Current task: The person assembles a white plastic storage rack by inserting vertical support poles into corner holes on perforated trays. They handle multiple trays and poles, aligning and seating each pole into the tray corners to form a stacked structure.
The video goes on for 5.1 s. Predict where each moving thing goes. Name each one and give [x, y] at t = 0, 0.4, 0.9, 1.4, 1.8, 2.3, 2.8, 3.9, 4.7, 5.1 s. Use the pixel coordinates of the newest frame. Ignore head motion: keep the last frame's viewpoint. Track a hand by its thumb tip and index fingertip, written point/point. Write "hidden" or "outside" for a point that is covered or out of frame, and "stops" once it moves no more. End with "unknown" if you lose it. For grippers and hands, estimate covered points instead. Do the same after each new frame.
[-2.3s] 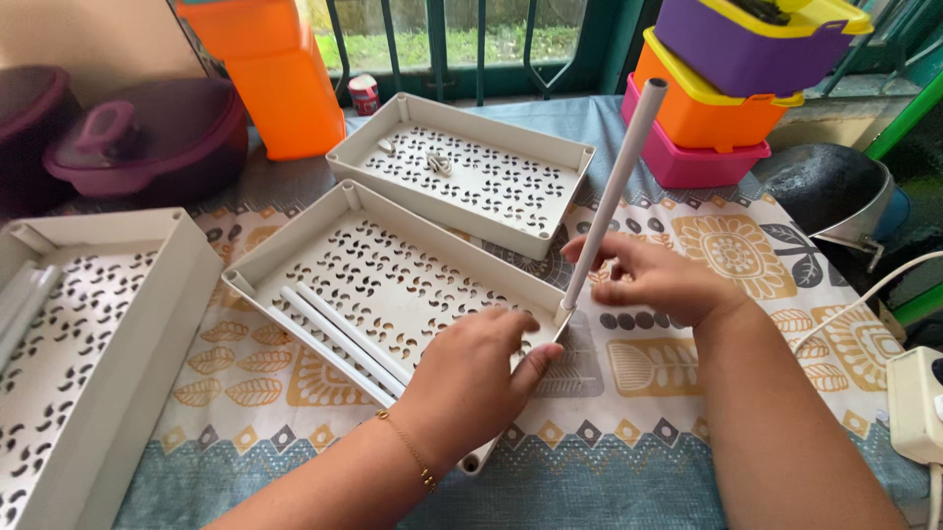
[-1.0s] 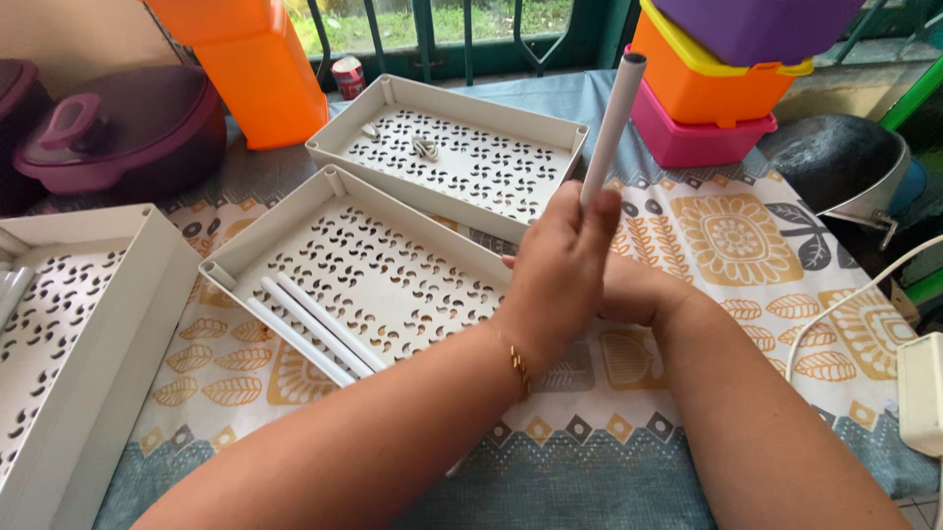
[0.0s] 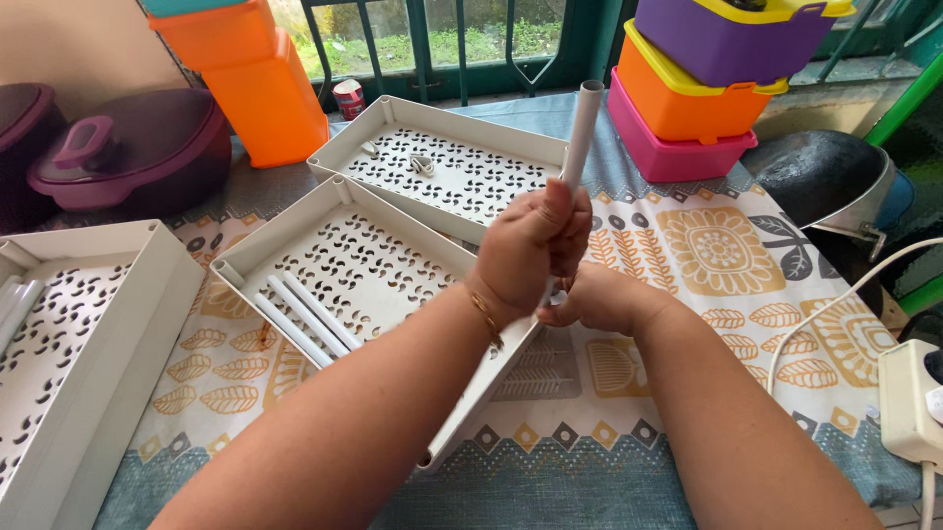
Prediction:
white perforated tray: [376, 294] [393, 297] [382, 292] [388, 288] [385, 296] [387, 281] [394, 290] [381, 293] [364, 287] [364, 285]
white plastic pole: [570, 191] [586, 197] [576, 194] [582, 191] [581, 194] [584, 194] [581, 188] [563, 195] [531, 199] [528, 201]
left hand: [553, 174]/[568, 230] [586, 213]/[592, 231] [555, 190]/[562, 243] [560, 198]/[579, 234] [563, 202]/[583, 230] [612, 192]/[582, 234] [621, 211]/[591, 213] [507, 315]/[502, 254] [541, 336]/[510, 251] [542, 337]/[509, 250]
right hand: [545, 319]/[539, 299] [524, 284]/[514, 285] [546, 323]/[540, 299] [551, 320]/[534, 288] [546, 323]/[539, 309] [543, 319]/[537, 291] [522, 284]/[515, 259] [533, 311]/[511, 272] [560, 228]/[542, 240] [564, 223]/[552, 232]

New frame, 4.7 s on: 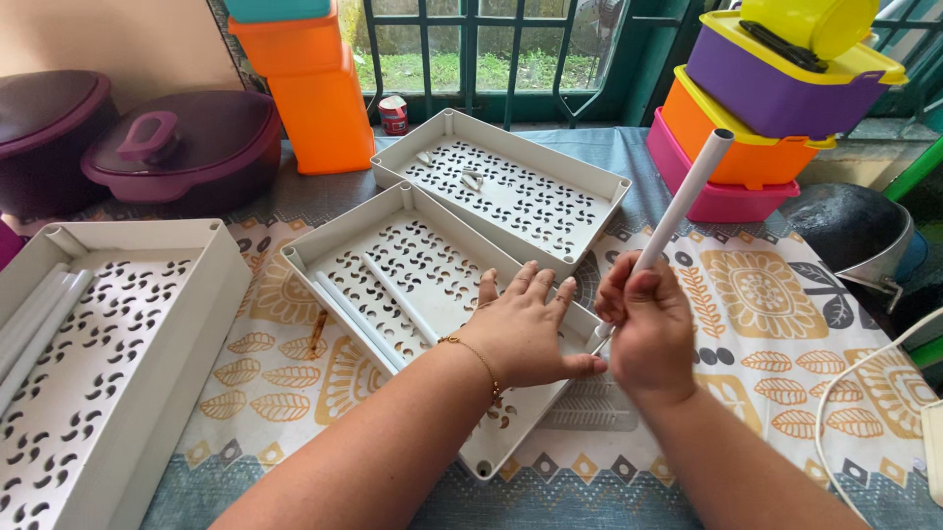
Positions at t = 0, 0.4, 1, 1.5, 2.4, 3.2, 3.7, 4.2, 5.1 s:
white perforated tray: [435, 302] [433, 300] [436, 298] [435, 299] [468, 291] [468, 291] [461, 297] [460, 297] [482, 279]
white plastic pole: [660, 238] [650, 240] [654, 234] [647, 235] [692, 198] [646, 169] stops
white plastic pole: [413, 315] [413, 315] [413, 315] [413, 315] [443, 322] [515, 225] [688, 296] [697, 332] [725, 255]
left hand: [602, 371]/[567, 280] [603, 371]/[566, 278] [603, 369]/[570, 278] [606, 373]/[569, 278] [494, 365]/[509, 362] [586, 412]/[567, 422] [618, 480]/[589, 456] [523, 447]/[536, 409] [603, 379]/[597, 359]
right hand: [642, 266]/[617, 274] [646, 260]/[627, 267] [640, 263]/[627, 274] [643, 265]/[641, 273] [677, 223]/[674, 226] [660, 262]/[673, 272] [673, 352]/[605, 319] [671, 390]/[631, 387] [744, 283]/[690, 302]

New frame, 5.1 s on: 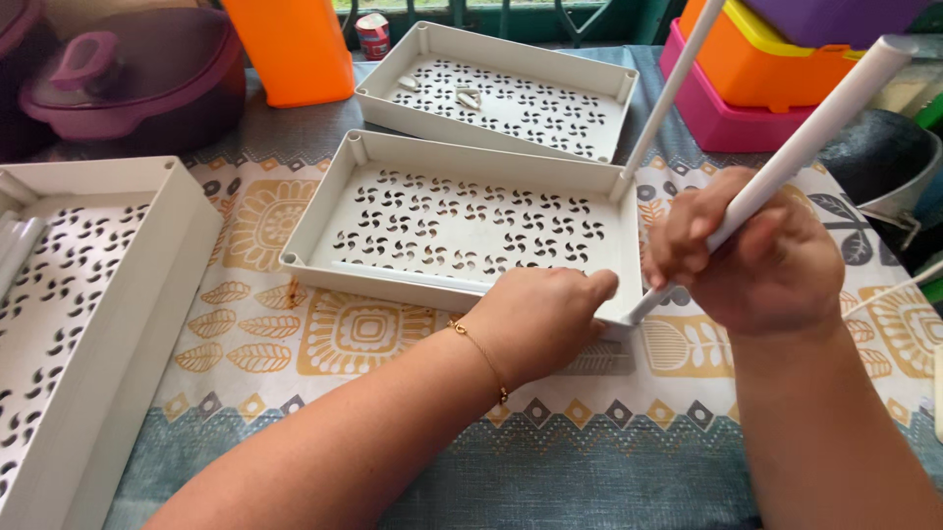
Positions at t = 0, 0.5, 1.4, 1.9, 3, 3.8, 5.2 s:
white plastic pole: [751, 191] [778, 176] [767, 176] [763, 170] [756, 165] [736, 171] [692, 203]
left hand: [600, 334]/[595, 313] [598, 321]/[586, 320] [594, 318]/[585, 320] [579, 311]/[581, 317] [578, 310]/[580, 317] [576, 306]/[577, 313] [575, 315]/[561, 319]
right hand: [772, 225]/[703, 249] [785, 198]/[721, 232] [770, 192]/[730, 193] [748, 191]/[717, 204] [756, 191]/[703, 220] [722, 215]/[681, 218] [661, 239]/[642, 240]

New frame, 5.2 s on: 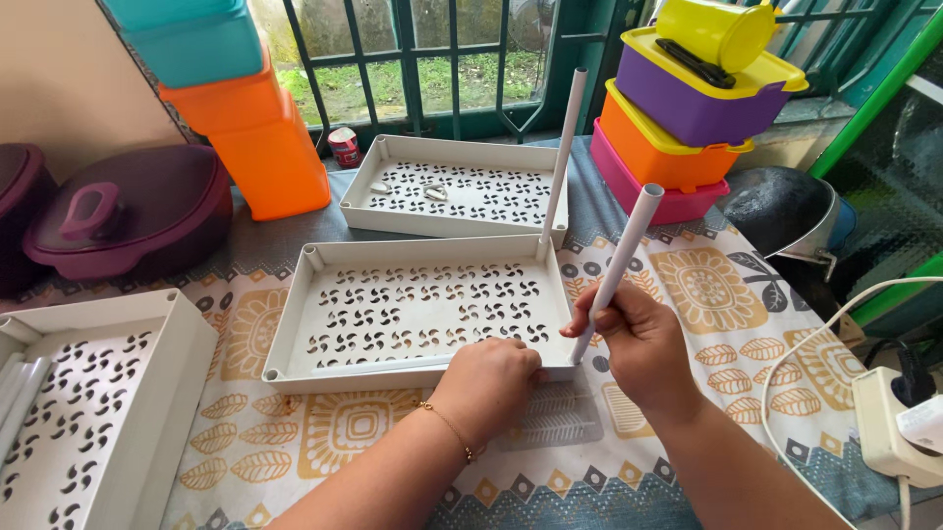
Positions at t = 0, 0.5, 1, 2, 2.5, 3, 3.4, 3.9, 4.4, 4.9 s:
white perforated tray: [424, 312] [419, 318] [420, 313] [420, 315] [421, 312] [419, 313] [417, 314] [431, 316] [498, 320] [495, 330]
white plastic pole: [613, 275] [608, 269] [605, 273] [607, 274] [605, 270] [604, 269] [601, 272] [617, 259] [718, 247] [605, 345]
white plastic pole: [398, 365] [398, 365] [398, 365] [398, 365] [398, 365] [398, 365] [398, 365] [398, 365] [398, 365] [526, 379]
left hand: [538, 378]/[526, 382] [530, 374]/[528, 379] [532, 373]/[530, 377] [533, 374]/[527, 379] [529, 373]/[526, 379] [534, 374]/[526, 379] [527, 372]/[527, 377] [546, 365]/[538, 366] [562, 394]/[535, 364] [559, 392]/[525, 389]
right hand: [596, 307]/[581, 309] [589, 306]/[578, 317] [605, 302]/[581, 310] [603, 306]/[568, 303] [591, 303]/[568, 313] [580, 305]/[568, 310] [600, 297]/[579, 306] [610, 292]/[590, 296] [734, 247]/[751, 229] [549, 332]/[549, 312]

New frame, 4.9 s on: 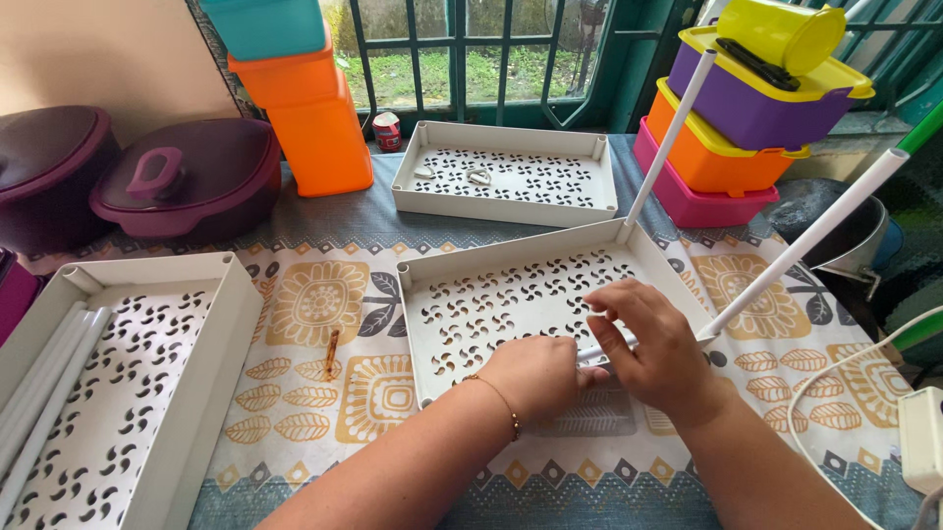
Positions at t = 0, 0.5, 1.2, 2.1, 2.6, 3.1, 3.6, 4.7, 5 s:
white perforated tray: [538, 312] [546, 315] [545, 314] [561, 325] stops
white plastic pole: [589, 353] [409, 197] [371, 190] [384, 203] [381, 200] [385, 208] stops
left hand: [600, 376]/[562, 372] [427, 199]/[442, 205] [375, 182]/[402, 190] [379, 202]/[405, 224] [375, 197]/[398, 224] [375, 204]/[398, 226] [377, 205]/[401, 210] [403, 228]/[389, 219] [403, 228]/[388, 223]
right hand: [599, 315]/[601, 296] [616, 291]/[620, 291] [602, 322]/[607, 319] [532, 287]/[526, 287] [389, 150]/[364, 145] [378, 165]/[368, 176] [414, 155]/[382, 169] [398, 151]/[386, 145] [393, 354]/[363, 359]

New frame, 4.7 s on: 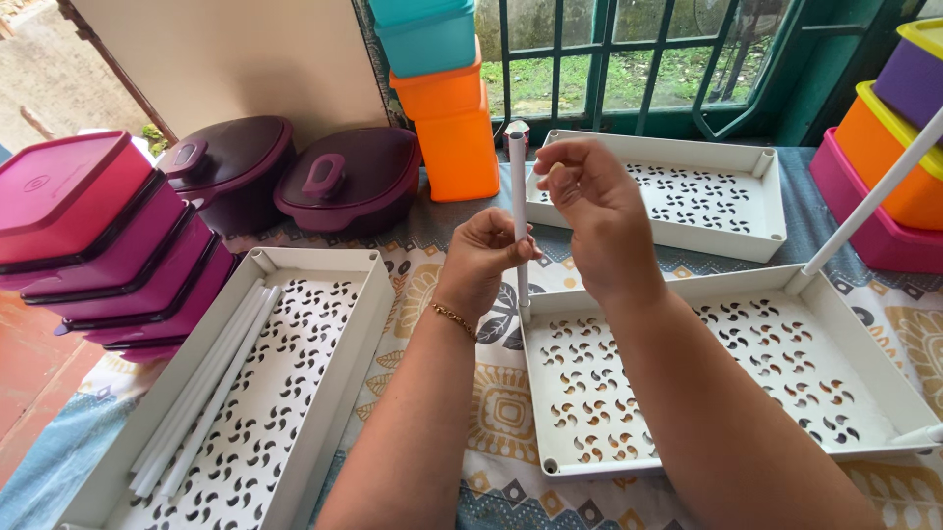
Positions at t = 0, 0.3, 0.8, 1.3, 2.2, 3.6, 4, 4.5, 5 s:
left hand: [532, 243]/[519, 233] [532, 243]/[517, 237] [545, 248]/[533, 241] [538, 242]/[523, 238] [527, 245]/[528, 233] [537, 256]/[535, 242] [539, 257]/[544, 245] stops
right hand: [545, 173]/[532, 165] [537, 397]/[510, 399] [591, 286]/[570, 277] [598, 400]/[571, 412] [534, 214]/[520, 207] [530, 222]/[522, 212] [528, 225]/[534, 222] [525, 231]/[536, 221] [530, 219]/[524, 212]

